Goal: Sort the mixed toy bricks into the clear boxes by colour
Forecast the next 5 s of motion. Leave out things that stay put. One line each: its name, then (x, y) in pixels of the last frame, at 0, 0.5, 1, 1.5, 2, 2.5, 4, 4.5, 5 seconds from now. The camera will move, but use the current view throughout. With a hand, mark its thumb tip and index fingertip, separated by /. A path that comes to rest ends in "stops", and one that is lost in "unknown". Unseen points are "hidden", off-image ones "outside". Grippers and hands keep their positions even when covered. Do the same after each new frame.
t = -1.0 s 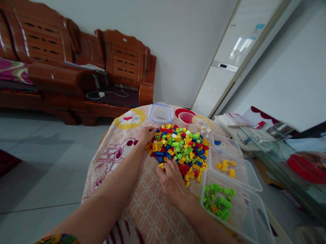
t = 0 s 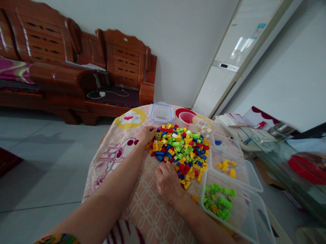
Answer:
left hand: (156, 130)/(157, 130) (155, 130)/(157, 130) (184, 143)/(186, 142) (191, 157)/(194, 153) (192, 160)/(192, 156) (185, 150)/(186, 145) (171, 128)/(172, 127) unknown
right hand: (159, 178)/(156, 177) (156, 180)/(155, 179) (187, 155)/(187, 138) (189, 155)/(188, 140) (189, 157)/(187, 146) (202, 154)/(197, 147) (205, 153)/(204, 153) (230, 159)/(229, 159) (197, 169)/(195, 170)

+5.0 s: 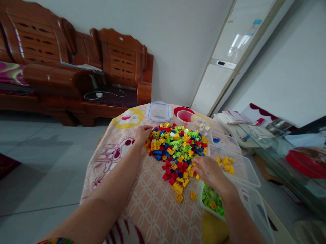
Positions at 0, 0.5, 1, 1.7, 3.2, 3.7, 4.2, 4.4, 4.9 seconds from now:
handful of yellow bricks: (177, 188) (174, 188) (187, 171) hidden hidden hidden hidden hidden hidden
left hand: (151, 130)/(152, 128) (151, 130)/(153, 128) (151, 130)/(153, 128) (152, 131)/(153, 129) (151, 130)/(153, 128) (198, 186)/(197, 184) (196, 200)/(199, 182) (198, 182)/(201, 177) (191, 157)/(192, 157)
right hand: (195, 167)/(193, 168) (176, 191)/(177, 188) (188, 175)/(191, 175) (196, 168)/(197, 169) (224, 157)/(225, 157) (221, 152)/(222, 151) (221, 155)/(222, 154) (220, 155)/(221, 154) (214, 157)/(214, 157)

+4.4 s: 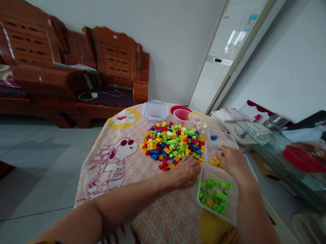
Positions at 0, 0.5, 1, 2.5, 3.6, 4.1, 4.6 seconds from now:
left hand: (195, 181)/(198, 175) (188, 156)/(189, 156) (182, 173)/(198, 158) (165, 136)/(165, 128) stops
right hand: (217, 153)/(218, 152) (211, 155)/(211, 155) (203, 158)/(202, 156) (222, 154)/(222, 152) (189, 169)/(187, 168) (188, 167)/(187, 168) (197, 158)/(198, 161)

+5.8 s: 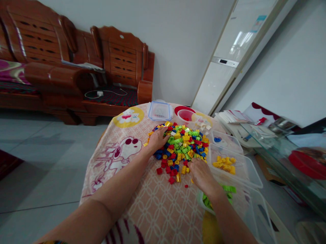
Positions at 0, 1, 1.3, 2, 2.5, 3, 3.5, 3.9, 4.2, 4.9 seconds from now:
rounded yellow brick: (193, 181) (193, 181) (193, 181) (193, 181) (193, 181) (193, 181) (193, 181) (193, 181) (193, 181) (192, 174)
right hand: (192, 168)/(190, 171) (203, 160)/(202, 163) (224, 157)/(224, 160) (190, 168)/(189, 169) (189, 169)/(188, 171) (195, 165)/(195, 166) (224, 158)/(224, 159) (206, 163)/(205, 165) (197, 174)/(196, 179) (194, 174)/(192, 174)

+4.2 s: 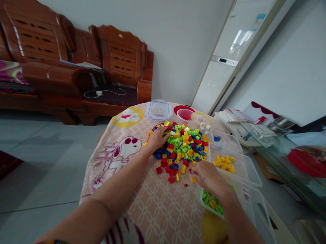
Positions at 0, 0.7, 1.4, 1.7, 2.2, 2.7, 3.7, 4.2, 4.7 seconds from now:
rounded yellow brick: (193, 180) (192, 173) hidden hidden hidden hidden hidden hidden hidden
right hand: (196, 173)/(196, 178) (194, 173)/(191, 174) (221, 158)/(219, 156) (202, 163)/(200, 162) (199, 165)/(197, 167) (198, 166)/(196, 167) (213, 157)/(212, 158) (199, 167)/(198, 171) (195, 169)/(194, 170)

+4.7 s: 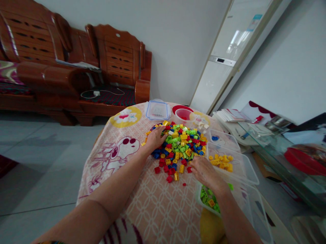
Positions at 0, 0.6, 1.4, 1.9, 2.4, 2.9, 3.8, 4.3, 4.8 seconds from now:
oblong yellow brick: (182, 169) (182, 169) (182, 169) (182, 169) (189, 166) (197, 163) hidden hidden hidden
right hand: (193, 169)/(192, 170) (191, 166)/(192, 171) (200, 159)/(200, 166) (206, 156)/(203, 156) (178, 173)/(179, 179) (192, 161)/(190, 165) (185, 170)/(185, 173) (175, 182)/(176, 185) (182, 175)/(183, 179)

